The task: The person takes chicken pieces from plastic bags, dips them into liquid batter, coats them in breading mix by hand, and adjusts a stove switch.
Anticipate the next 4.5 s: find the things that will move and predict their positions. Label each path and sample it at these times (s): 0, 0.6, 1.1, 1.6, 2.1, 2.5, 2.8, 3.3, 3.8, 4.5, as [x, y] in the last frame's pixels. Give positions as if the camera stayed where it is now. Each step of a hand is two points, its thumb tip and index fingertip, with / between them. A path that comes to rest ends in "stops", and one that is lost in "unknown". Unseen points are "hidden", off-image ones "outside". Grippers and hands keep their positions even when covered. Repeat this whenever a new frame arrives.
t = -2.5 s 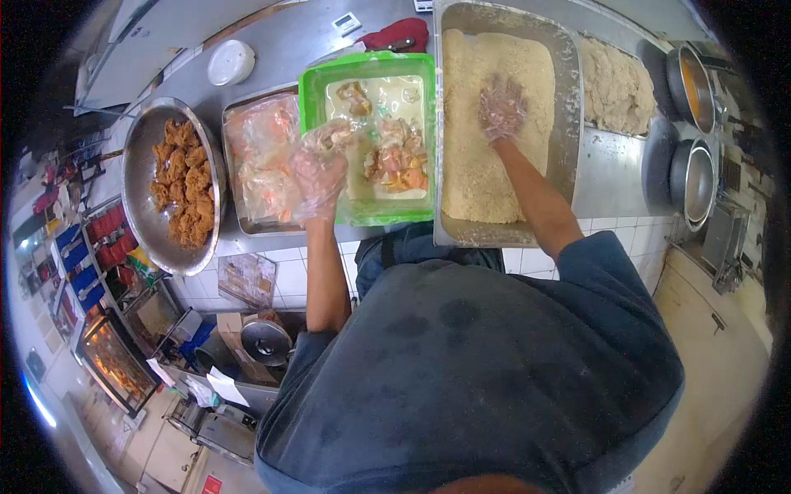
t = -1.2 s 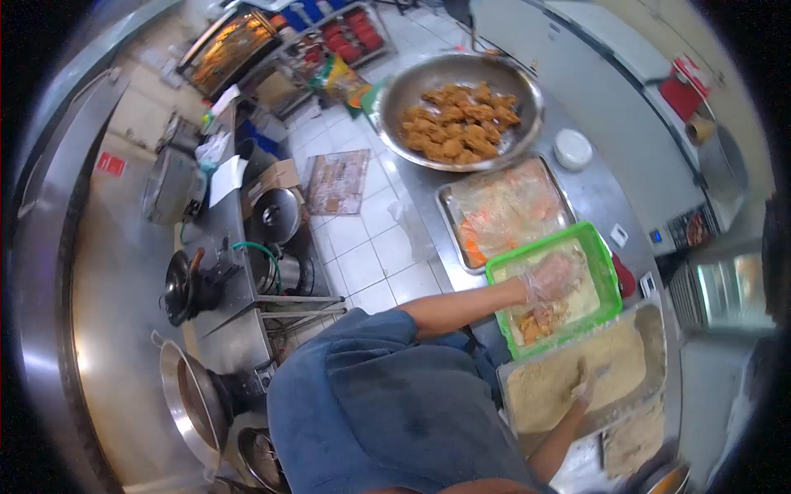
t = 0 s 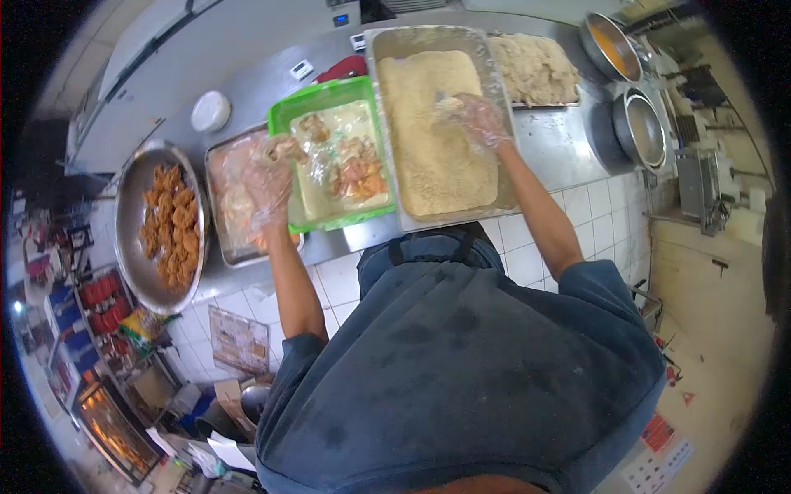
breaded chicken piece: [447, 109] [538, 65] [594, 69] [565, 49] [551, 51] hidden hidden hidden hidden hidden
battered chicken piece: [283, 149] [305, 153] [346, 138] [359, 148] [359, 151] [362, 125] [395, 94] [410, 98] [425, 79] [442, 99]
left hand: [289, 150]/[287, 141] [340, 132]/[330, 123] [393, 109]/[380, 102] [401, 122]/[388, 116] [412, 126]/[412, 113] [420, 104]/[415, 94] [459, 78]/[459, 68] [433, 94]/[436, 83] [462, 101]/[468, 92] [346, 166]/[307, 151]
right hand: [455, 117]/[456, 98] [543, 75]/[533, 54] [596, 75]/[591, 59] [562, 45]/[562, 34] [555, 45]/[552, 34] [575, 54]/[566, 40] [460, 196]/[442, 186] [475, 123]/[460, 117] [502, 151]/[498, 140] [450, 178]/[455, 177]

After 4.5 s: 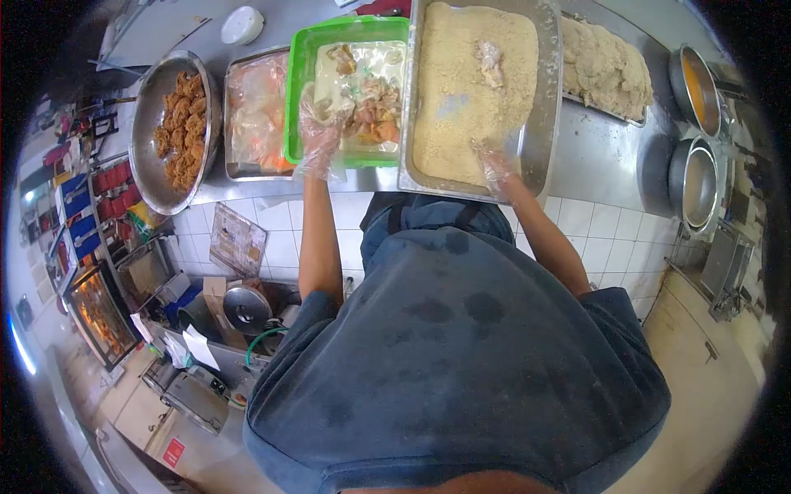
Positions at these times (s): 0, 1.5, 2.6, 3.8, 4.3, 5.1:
battered pinkish chicken piece: [342, 58] [338, 67] [348, 74] [352, 81] [346, 87] [338, 90]
left hand: [352, 111]/[316, 87] [333, 79]/[328, 77] [360, 79]/[351, 70] [353, 80]/[348, 74] [345, 97]/[346, 89] [335, 93]/[329, 87]
right hand: [474, 147]/[481, 146] [431, 129]/[432, 135] [440, 153]/[442, 144] [432, 67]/[434, 54] [430, 143]/[427, 143] [477, 38]/[485, 23]

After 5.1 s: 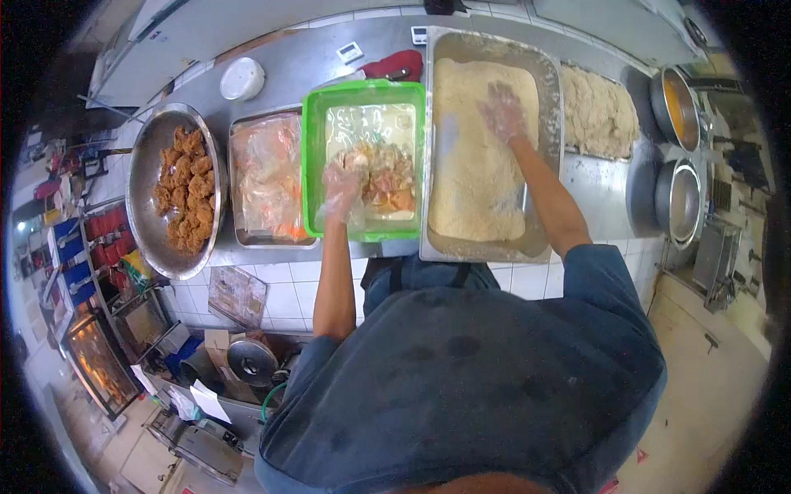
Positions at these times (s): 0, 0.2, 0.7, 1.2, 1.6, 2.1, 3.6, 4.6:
battered chicken piece: hidden hidden hidden hidden hidden [484, 135] [585, 127] hidden
battered pinkish chicken piece: [355, 161] [349, 168] [350, 163] [346, 156] [347, 174] [333, 157] [415, 171] [482, 128]
left hand: [354, 165]/[346, 158] [350, 171]/[346, 165] [354, 175]/[341, 165] [351, 162]/[337, 153] [349, 181]/[335, 171] [355, 166]/[346, 150] [414, 174]/[404, 162] [480, 132]/[474, 121]
right hand: [485, 100]/[491, 83] [483, 105]/[494, 94] [480, 117]/[494, 101] [476, 138]/[494, 119] [475, 112]/[493, 96] [472, 130]/[479, 123] [594, 139]/[597, 111] [608, 143]/[599, 124]

